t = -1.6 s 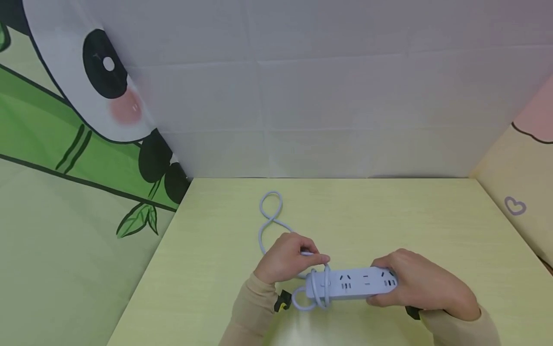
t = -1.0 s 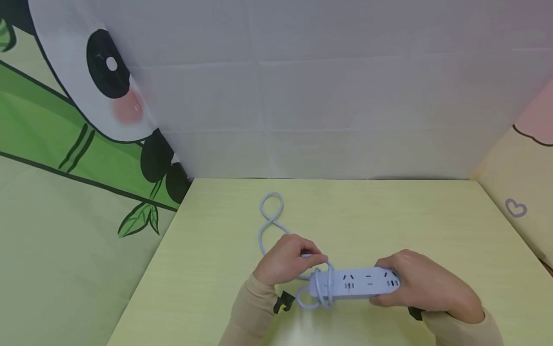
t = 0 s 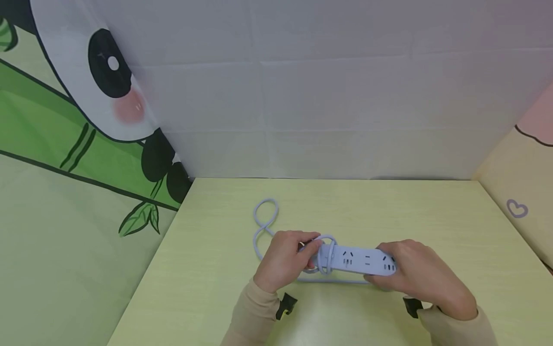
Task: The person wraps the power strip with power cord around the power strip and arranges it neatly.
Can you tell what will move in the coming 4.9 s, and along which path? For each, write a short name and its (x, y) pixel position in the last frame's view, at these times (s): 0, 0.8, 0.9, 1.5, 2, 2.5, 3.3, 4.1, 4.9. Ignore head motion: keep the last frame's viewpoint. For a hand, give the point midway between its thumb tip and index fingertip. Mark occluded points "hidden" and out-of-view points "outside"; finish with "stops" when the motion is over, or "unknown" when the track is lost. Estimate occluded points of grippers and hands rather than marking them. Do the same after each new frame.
white power strip with cord: (354, 260) (354, 254) (354, 253) (354, 245) (358, 239) (364, 233) (364, 230) (368, 227) (372, 227)
right hand: (364, 271) (360, 267) (360, 265) (361, 257) (363, 250) (366, 246) (364, 246) (367, 242) (370, 242)

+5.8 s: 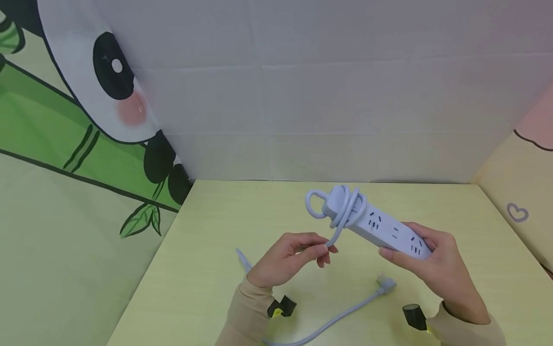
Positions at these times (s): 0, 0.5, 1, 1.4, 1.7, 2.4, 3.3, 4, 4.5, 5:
white power strip with cord: (378, 225) (377, 231) (375, 238) (373, 246) (372, 263) (375, 282) (363, 299) (353, 300) (351, 284) (351, 276)
left hand: (321, 250) (318, 254) (315, 253) (314, 261) (314, 267) (313, 277) (315, 280) (313, 272) (315, 261) (317, 256)
right hand: (377, 240) (379, 245) (376, 251) (376, 260) (376, 272) (381, 289) (371, 307) (365, 309) (358, 293) (358, 285)

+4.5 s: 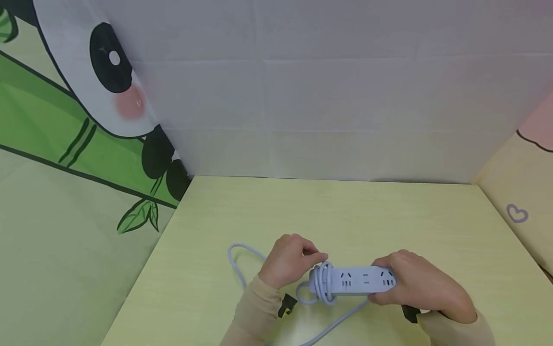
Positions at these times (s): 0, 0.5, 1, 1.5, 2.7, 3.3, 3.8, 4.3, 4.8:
white power strip with cord: (352, 282) (351, 274) (352, 262) (351, 255) (361, 224) (368, 217) (376, 214) (378, 213) (390, 206)
left hand: (315, 258) (317, 253) (317, 242) (314, 236) (319, 224) (320, 230) (325, 233) (326, 233) (332, 239)
right hand: (359, 290) (359, 282) (359, 271) (357, 265) (367, 237) (371, 232) (375, 229) (376, 226) (387, 223)

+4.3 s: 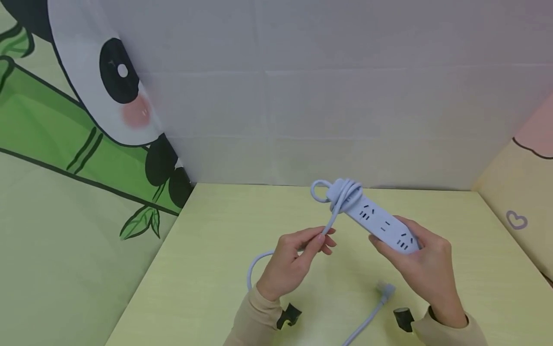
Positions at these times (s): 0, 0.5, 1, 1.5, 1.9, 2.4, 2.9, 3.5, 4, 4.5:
white power strip with cord: (373, 216) (385, 210) (382, 214) (376, 224) (373, 232) (366, 256) (360, 271) (359, 288) stops
left hand: (322, 236) (328, 242) (324, 244) (318, 246) (316, 247) (308, 248) (312, 246) (319, 260) stops
right hand: (372, 230) (383, 227) (380, 231) (378, 240) (375, 246) (369, 264) (365, 278) (366, 293) (369, 295) (367, 298)

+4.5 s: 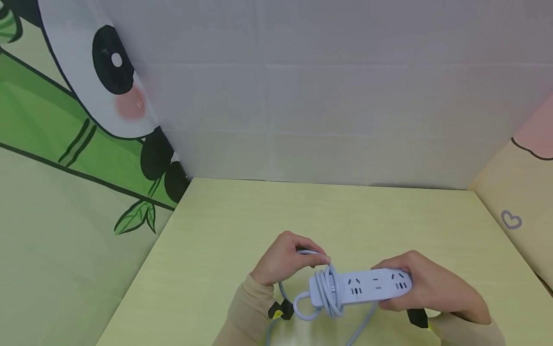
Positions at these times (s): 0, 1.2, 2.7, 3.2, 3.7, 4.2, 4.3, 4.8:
white power strip with cord: (360, 287) (356, 273) (355, 239) (361, 228) (361, 227) (366, 221) (367, 221) (371, 220)
left hand: (320, 259) (321, 247) (315, 229) (318, 239) (321, 240) (327, 240) (328, 240) (331, 241)
right hand: (367, 294) (362, 281) (358, 247) (363, 240) (362, 239) (366, 233) (367, 232) (370, 231)

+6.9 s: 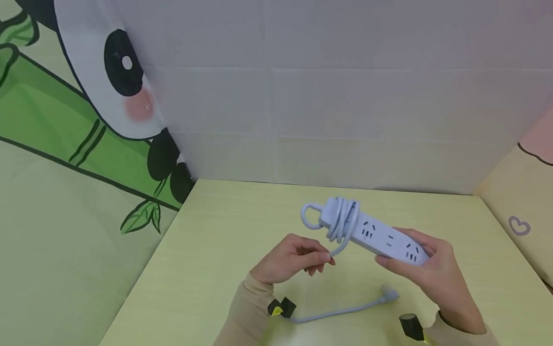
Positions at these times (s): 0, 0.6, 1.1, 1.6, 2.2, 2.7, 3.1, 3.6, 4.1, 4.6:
white power strip with cord: (374, 235) (378, 239) (373, 253) (371, 268) (365, 284) (365, 300) (367, 298) (366, 309) (363, 295) (358, 272)
left hand: (322, 259) (319, 259) (314, 259) (314, 267) (316, 271) (323, 278) (321, 274) (308, 283) (306, 266) (307, 252)
right hand: (374, 244) (380, 250) (375, 260) (374, 275) (370, 288) (371, 301) (373, 301) (375, 311) (370, 303) (364, 280)

